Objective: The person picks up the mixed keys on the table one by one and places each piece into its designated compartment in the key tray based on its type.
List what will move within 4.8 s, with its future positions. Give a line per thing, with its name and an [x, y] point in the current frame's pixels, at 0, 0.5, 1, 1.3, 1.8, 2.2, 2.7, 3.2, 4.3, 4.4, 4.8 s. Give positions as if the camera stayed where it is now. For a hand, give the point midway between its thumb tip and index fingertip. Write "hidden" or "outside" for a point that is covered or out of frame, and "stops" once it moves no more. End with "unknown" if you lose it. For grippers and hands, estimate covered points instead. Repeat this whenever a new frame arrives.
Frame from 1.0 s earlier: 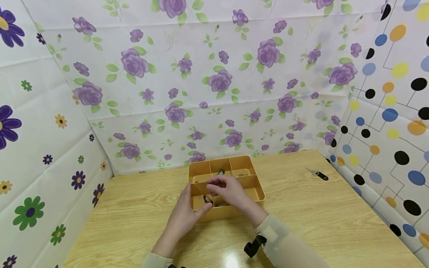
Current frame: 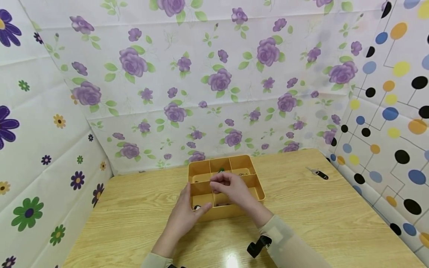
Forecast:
right hand: [208, 182] [217, 177] [231, 174] [241, 171] [254, 168] [262, 169] [274, 169] [283, 168] [306, 167] [307, 167] [314, 167]

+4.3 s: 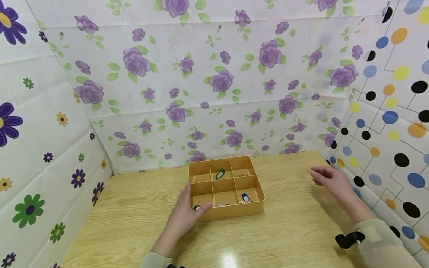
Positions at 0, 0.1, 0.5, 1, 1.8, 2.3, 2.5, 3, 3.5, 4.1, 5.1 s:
right hand: [306, 168] [308, 169] [314, 169] [319, 170] [320, 174] [320, 175] [321, 175] [319, 176] [318, 178] [320, 180] [318, 176]

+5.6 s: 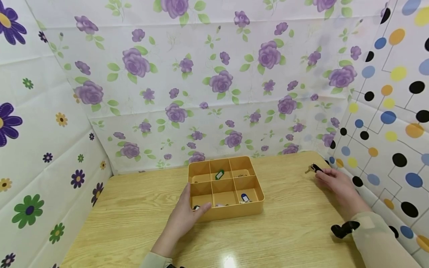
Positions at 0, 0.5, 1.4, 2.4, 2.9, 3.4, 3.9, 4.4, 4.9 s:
key with black tag: [314, 168] [311, 163] [304, 165] [282, 164] [274, 165] [267, 165] [261, 166] [251, 167] [236, 174]
right hand: [311, 171] [307, 167] [301, 165] [281, 165] [273, 165] [266, 166] [260, 166] [250, 167] [236, 174]

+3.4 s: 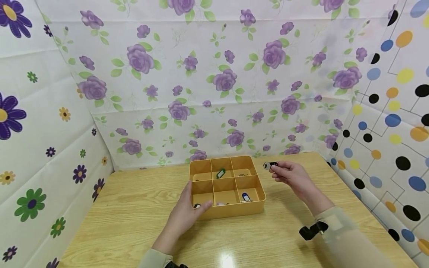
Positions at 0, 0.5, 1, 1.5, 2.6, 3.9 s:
key with black tag: [269, 165] [263, 166] [253, 167] [238, 173] [211, 185] [200, 197]
right hand: [269, 166] [262, 166] [252, 167] [238, 173] [212, 184] unknown

